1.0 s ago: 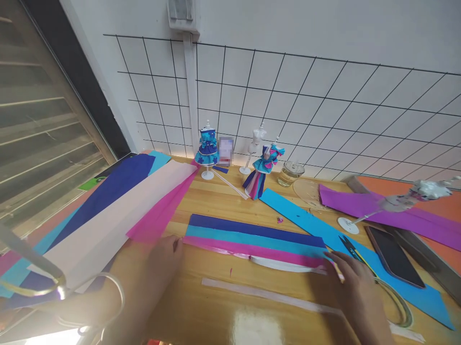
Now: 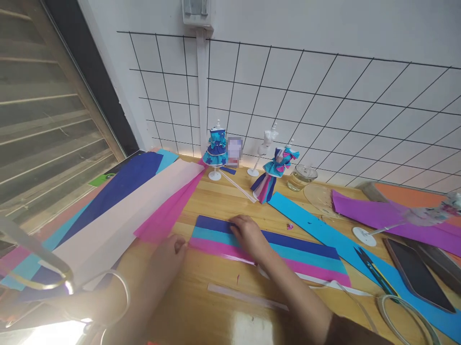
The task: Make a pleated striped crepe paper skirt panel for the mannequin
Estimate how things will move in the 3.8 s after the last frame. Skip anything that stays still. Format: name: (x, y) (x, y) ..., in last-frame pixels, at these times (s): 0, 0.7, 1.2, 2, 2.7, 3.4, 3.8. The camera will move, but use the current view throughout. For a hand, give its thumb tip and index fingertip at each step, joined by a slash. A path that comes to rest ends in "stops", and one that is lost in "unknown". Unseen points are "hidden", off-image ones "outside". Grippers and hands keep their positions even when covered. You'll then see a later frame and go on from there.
pale pink crepe paper strip: (281, 307) (281, 307) (281, 307) (281, 307) (281, 307) (256, 299) (256, 308)
left hand: (184, 244)/(185, 247) (185, 242)/(185, 249) (181, 244)/(183, 251) (182, 245)/(182, 245) (177, 245)/(177, 248) (218, 290)/(219, 291) (222, 303)/(228, 285)
right hand: (233, 226)/(228, 223) (216, 219)/(216, 217) (198, 252)/(194, 250) (198, 253)/(194, 250) (216, 248)/(201, 233) (272, 306)/(263, 295) (270, 314)/(261, 311)

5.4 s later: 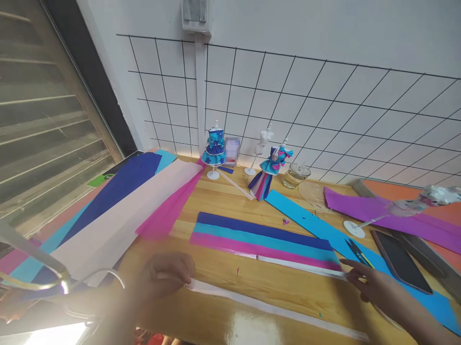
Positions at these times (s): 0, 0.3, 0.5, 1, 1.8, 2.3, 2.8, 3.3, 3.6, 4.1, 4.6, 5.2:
pale pink crepe paper strip: (270, 309) (269, 308) (259, 307) (242, 282) (205, 265) (207, 255) (214, 253) (224, 249) (228, 250) (232, 251) stops
left hand: (185, 280)/(189, 285) (186, 275)/(188, 284) (185, 276)/(185, 285) (190, 262)/(194, 267) (193, 258)/(198, 249) (191, 244)/(182, 259) (186, 243)/(181, 254) (188, 240)/(182, 247) (189, 239)/(182, 247) (191, 238)/(185, 248) stops

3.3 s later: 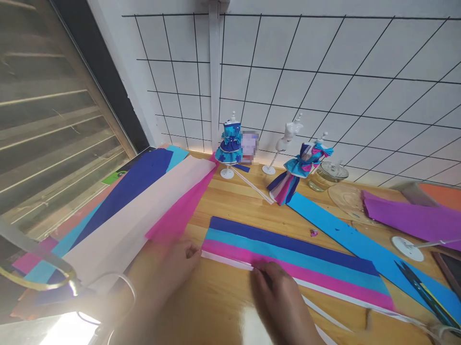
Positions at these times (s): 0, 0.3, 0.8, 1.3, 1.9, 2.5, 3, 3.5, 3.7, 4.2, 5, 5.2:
pale pink crepe paper strip: (241, 265) (245, 266) (250, 266) (252, 265) (252, 265) (254, 266) (254, 266) (255, 267) (257, 268) (261, 270) (277, 290) (290, 324)
left hand: (200, 253)/(194, 262) (201, 252)/(194, 262) (203, 251)/(197, 262) (203, 250)/(197, 262) (203, 248)/(198, 261) (201, 248)/(194, 259) (203, 248)/(198, 260) (197, 247)/(195, 249) (219, 262)/(222, 255) (255, 297)/(256, 271) (266, 284)/(277, 287) (269, 278)/(279, 289)
right hand: (259, 269)/(251, 269) (261, 269)/(259, 279) (267, 271)/(266, 284) (267, 269)/(265, 277) (269, 268)/(265, 275) (269, 268)/(266, 277) (269, 268)/(266, 276) (271, 268)/(267, 274) (272, 269)/(267, 274) (274, 270)/(270, 275) (284, 300)/(275, 308) (295, 293)/(286, 294)

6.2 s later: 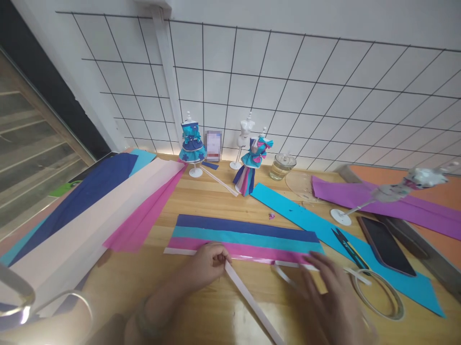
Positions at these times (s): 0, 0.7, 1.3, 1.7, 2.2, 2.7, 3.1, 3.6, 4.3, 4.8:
pale pink crepe paper strip: (246, 295) (245, 259) (252, 259) (254, 260) (256, 260) (256, 260) (264, 261) (271, 262) (286, 284) (292, 281)
white tape backing strip: (327, 285) (338, 298) (338, 298) (338, 298) (338, 298) (338, 298) (338, 298) (338, 298) (347, 271) (340, 272)
left hand: (224, 264)/(230, 265) (227, 263)/(233, 255) (237, 271)/(242, 267) (241, 277)/(244, 265) (242, 276)/(244, 263) (242, 275)/(243, 262) (255, 281)/(253, 266) (263, 267)/(265, 268) (271, 261)/(268, 266) (275, 260)/(273, 266)

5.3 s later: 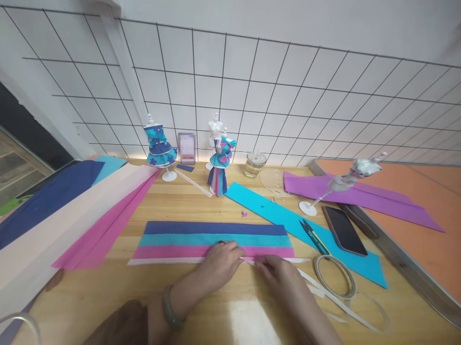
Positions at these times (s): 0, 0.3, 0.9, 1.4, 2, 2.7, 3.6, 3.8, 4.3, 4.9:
pale pink crepe paper strip: (249, 261) (251, 260) (253, 260) (257, 260) (272, 261) (258, 260) (283, 266) (279, 263) (276, 260) (282, 260)
white tape backing strip: (375, 316) (375, 316) (375, 316) (375, 316) (375, 316) (399, 316) (406, 310) stops
left hand: (242, 259)/(243, 261) (241, 258)/(245, 254) (244, 258)/(246, 250) (250, 256)/(246, 253) (269, 263)/(273, 257) (265, 259)/(269, 254) (268, 265)/(277, 255) (266, 267)/(275, 247) (265, 262)/(272, 246) (274, 256)/(273, 259)
right hand: (260, 263)/(257, 271) (263, 257)/(266, 270) (267, 256)/(269, 268) (270, 257)/(269, 265) (281, 266)/(273, 261) (293, 262)/(287, 258) (279, 272)/(271, 257) (275, 267)/(273, 250) (290, 258)/(285, 257) (301, 258)/(297, 257)

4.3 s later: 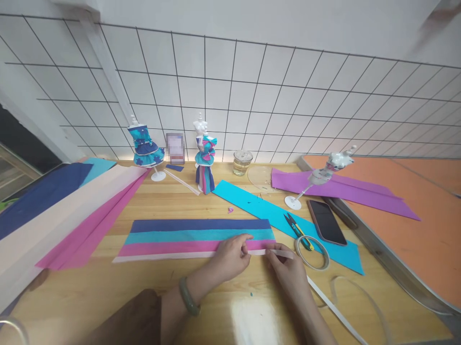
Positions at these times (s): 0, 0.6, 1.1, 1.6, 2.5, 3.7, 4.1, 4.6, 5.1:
pale pink crepe paper strip: (257, 252) (263, 252) (272, 251) (276, 248) (277, 249) (267, 253) stops
left hand: (246, 255)/(254, 239) (255, 249)/(254, 252) (268, 251)/(267, 253) (269, 244)/(268, 252) (270, 247)/(268, 253) (257, 269)/(256, 261) (259, 270)/(257, 260) (217, 280)/(221, 261) (152, 284)/(159, 263)
right hand: (269, 249)/(266, 249) (280, 249)/(278, 249) (281, 250)/(280, 248) (288, 255)/(286, 248) (294, 251)/(299, 237) (281, 250)/(279, 243) (286, 256)/(286, 241) (263, 274)/(260, 253) (222, 280)/(218, 258)

